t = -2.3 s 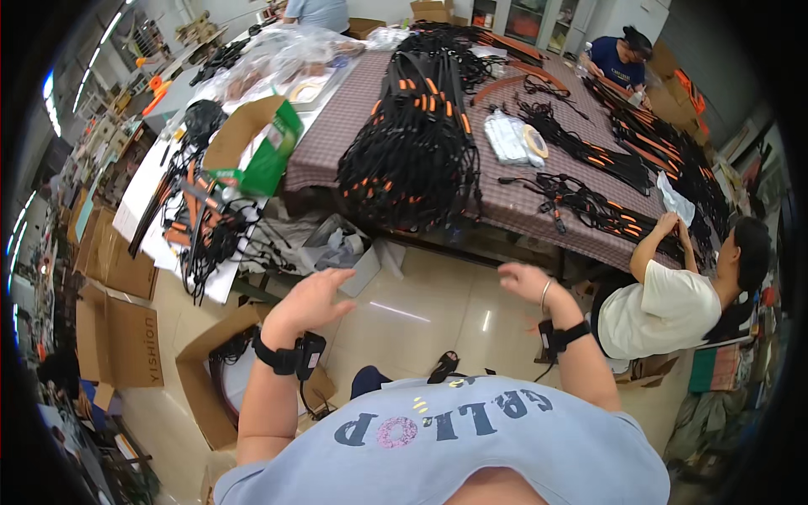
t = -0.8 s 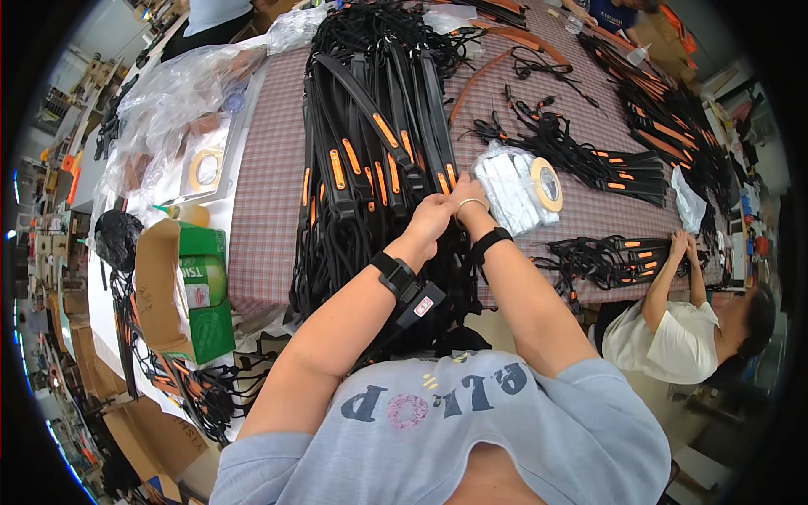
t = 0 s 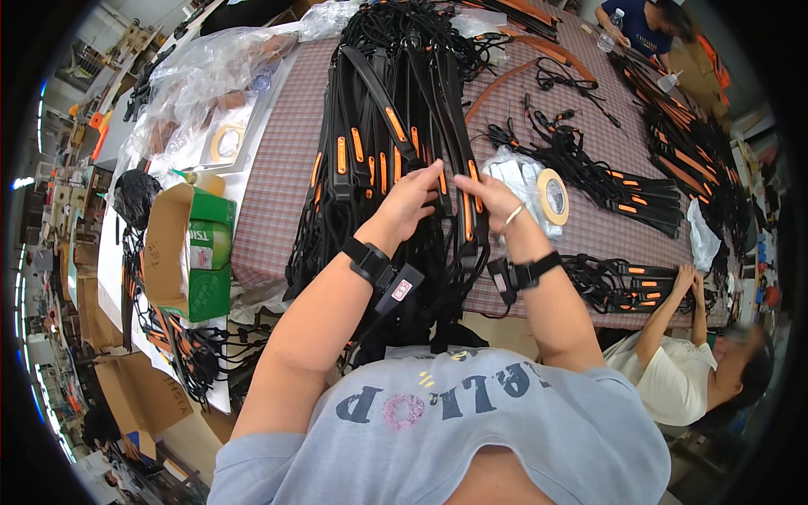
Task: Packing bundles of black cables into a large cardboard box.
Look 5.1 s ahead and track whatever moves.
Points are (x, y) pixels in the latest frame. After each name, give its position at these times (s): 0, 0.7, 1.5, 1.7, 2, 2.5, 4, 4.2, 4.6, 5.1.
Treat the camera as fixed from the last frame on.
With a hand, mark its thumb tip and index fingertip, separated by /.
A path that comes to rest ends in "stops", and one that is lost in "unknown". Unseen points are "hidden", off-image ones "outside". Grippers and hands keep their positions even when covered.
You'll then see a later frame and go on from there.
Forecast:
bundle of black straps with orange tags: (452, 145) (475, 222) (498, 258) (502, 255) (478, 252) (348, 19) (289, 234) (299, 410) outside outside
left hand: (440, 165)/(442, 175) (487, 233)/(495, 240) (511, 299)/(517, 309) (515, 315)/(515, 327) (458, 360)/(453, 328) (351, 127)/(351, 109) (290, 365)/(298, 308) outside outside outside
right hand: (456, 178)/(453, 180) (490, 178)/(477, 186) (510, 175)/(469, 180) (501, 171)/(467, 178) (524, 128)/(492, 126) outside (391, 151)/(333, 173) (419, 170)/(363, 182) (325, 379)/(291, 391) (375, 460)/(377, 466)

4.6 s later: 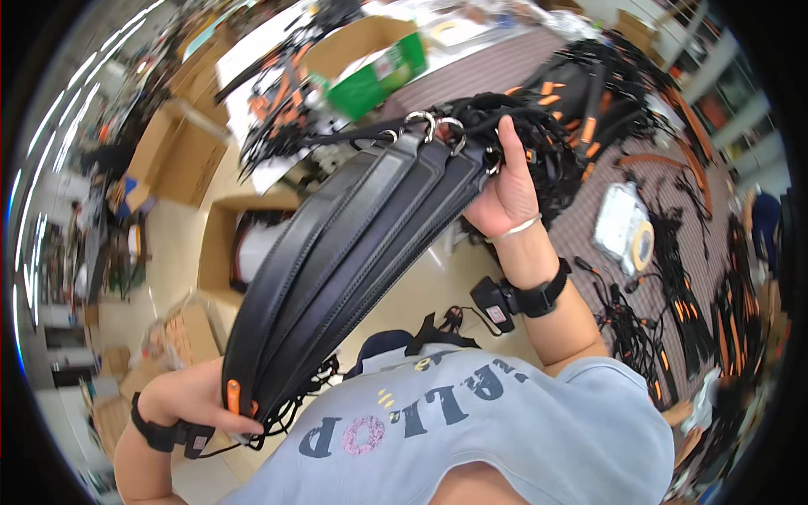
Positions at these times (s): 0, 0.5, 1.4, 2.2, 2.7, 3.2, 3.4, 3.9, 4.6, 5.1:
bundle of black straps with orange tags: (341, 252) (285, 403) (136, 384) (81, 308) (72, 294) (70, 280) (67, 279) (79, 289) (81, 275) (91, 243)
left hand: (258, 434)/(266, 403) (253, 462)/(258, 444) (148, 407)/(145, 396) (124, 326)/(107, 306) (111, 311)/(101, 289) (103, 305)/(100, 281) (102, 299)/(98, 281) (111, 295)/(106, 272) (117, 288)/(115, 270) (120, 261)/(123, 238)
right hand: (510, 117)/(465, 112) (344, 331)/(337, 341) (162, 424)/(152, 408) (56, 317)/(59, 309) (46, 296)/(45, 285) (47, 275)/(47, 263) (40, 279)/(41, 265) (32, 272)/(34, 269) (38, 258)/(40, 252) (50, 207)/(52, 203)

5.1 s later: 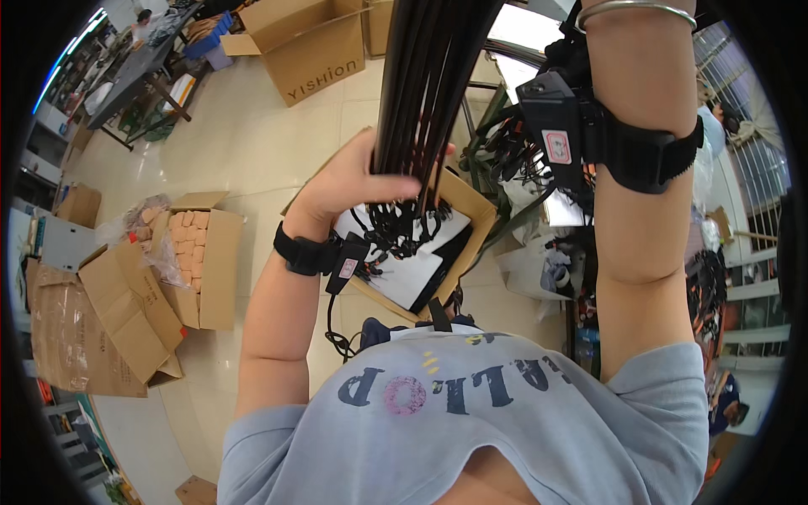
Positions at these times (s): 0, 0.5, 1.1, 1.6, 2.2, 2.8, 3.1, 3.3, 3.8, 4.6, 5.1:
bundle of black straps with orange tags: (432, 69) (466, 92) (384, 195) (366, 200) (352, 194) (357, 195) (355, 191) (354, 193) (354, 188) (352, 193) (356, 187)
left hand: (417, 184)/(437, 137) (416, 194)/(452, 172) (356, 278)/(386, 290) (345, 270)/(362, 269) (329, 240)/(341, 248) (336, 243)/(344, 247) (323, 232)/(331, 234) (325, 237)/(330, 245) (340, 236)/(329, 230) (345, 234)/(329, 217) (346, 235)/(329, 219)

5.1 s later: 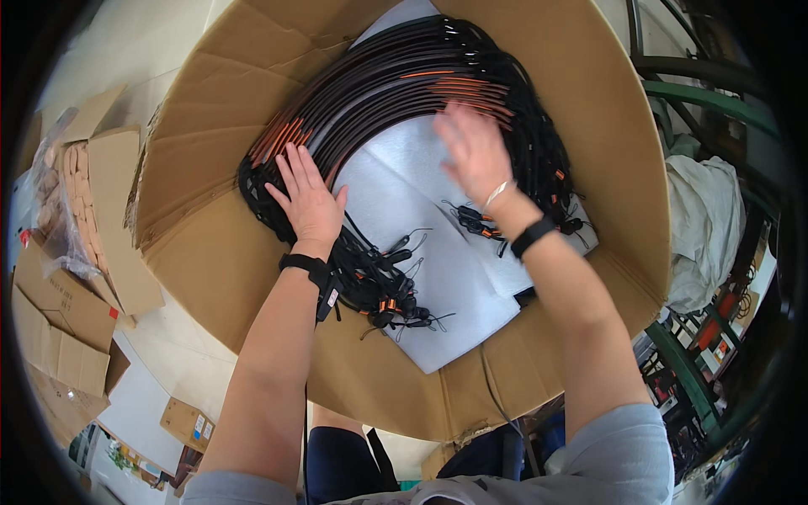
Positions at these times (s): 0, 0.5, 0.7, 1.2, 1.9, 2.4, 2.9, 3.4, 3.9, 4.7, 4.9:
bundle of black straps with orange tags: (391, 104) (409, 101) (421, 106) (455, 126) (455, 126) (455, 126) hidden hidden hidden hidden hidden
bundle of black straps with orange tags: hidden hidden hidden hidden hidden hidden (676, 490) (683, 472) (679, 471) (668, 500) (668, 494)
left hand: (340, 186)/(298, 147) (335, 186)/(300, 144) (349, 202)/(305, 158) (492, 435)/(467, 383) outside outside outside (660, 497)/(666, 489) (665, 457)/(676, 446) (658, 483)/(654, 483) (655, 477)/(654, 477)
right hand: (451, 166)/(440, 125) (506, 189)/(511, 177) (480, 237)/(481, 224) (522, 442)/(521, 421) outside outside (621, 502)/(625, 495) (668, 453)/(668, 447) (657, 448)/(652, 442) (652, 485)/(650, 472) (645, 477)/(646, 467)

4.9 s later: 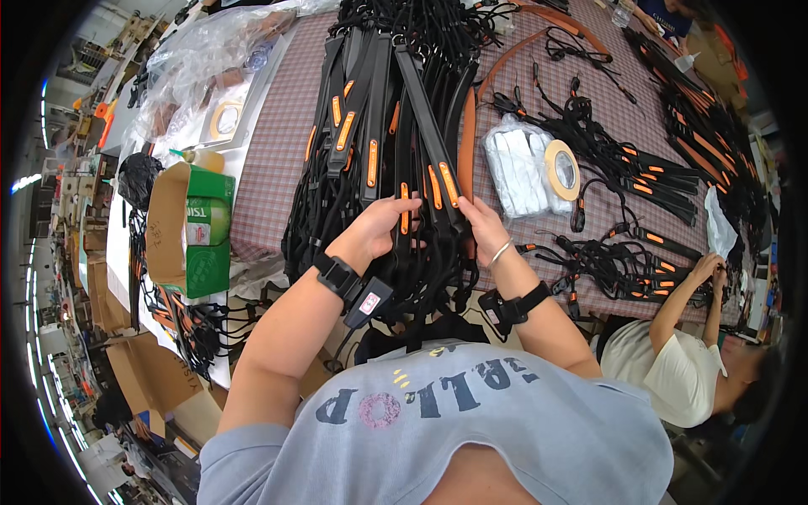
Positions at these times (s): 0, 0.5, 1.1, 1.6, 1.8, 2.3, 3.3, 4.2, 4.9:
bundle of black straps with orange tags: (423, 133) (427, 144) (428, 155) (420, 159) (416, 156) (420, 166) (433, 188) (432, 186) (423, 276)
single black and brown strap: (467, 141) (467, 141) (467, 141) (461, 187) (466, 182) (477, 182) (470, 167) (473, 163) (446, 264)
left hand: (417, 201)/(423, 201) (434, 194)/(431, 194) (425, 192)/(435, 195) (425, 201)/(424, 197) (427, 207)/(425, 207) (385, 246)/(422, 231) (425, 247)/(433, 250) (435, 249)/(438, 251) (408, 374)/(405, 360)
right hand: (460, 197)/(449, 196) (444, 219)/(456, 199) (438, 249)/(446, 208) (463, 246)/(450, 241) (466, 228)/(460, 215) (475, 256)/(496, 234) (458, 249)/(476, 227) (476, 231)/(481, 225) (451, 186)/(423, 193)

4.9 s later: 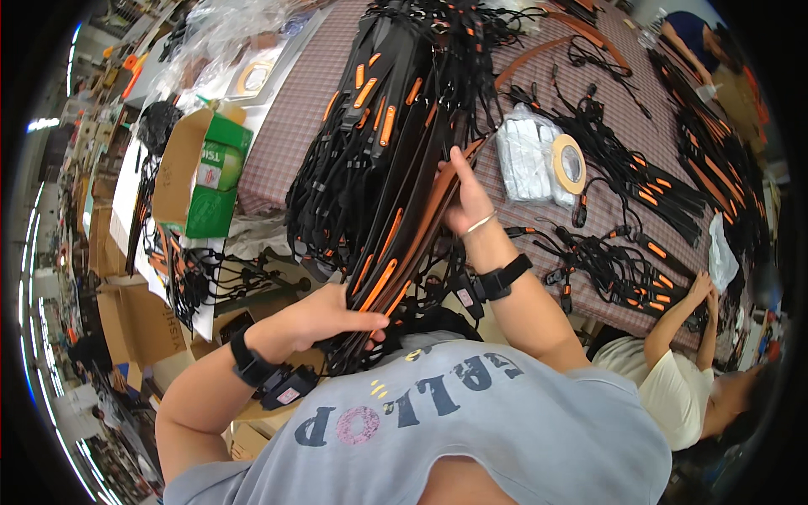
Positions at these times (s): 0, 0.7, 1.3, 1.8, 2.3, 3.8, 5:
bundle of black straps with orange tags: (414, 202) (387, 234) (389, 243) (386, 274) (384, 271) (342, 457) (316, 438)
single black and brown strap: (439, 202) (419, 260) (474, 250) (406, 301) (386, 366) (479, 212) (381, 438)
left hand: (387, 322)/(387, 312) (358, 354)/(360, 346) (345, 341)/(367, 331) (384, 349)/(393, 346) (373, 355)/(376, 351) outside (331, 463)/(339, 461)
right hand: (457, 152)/(430, 158) (447, 230)/(466, 215) (498, 271)/(480, 265) (397, 361)/(385, 364) (383, 381)/(378, 372) (467, 218)/(490, 203) (399, 462)/(402, 456)

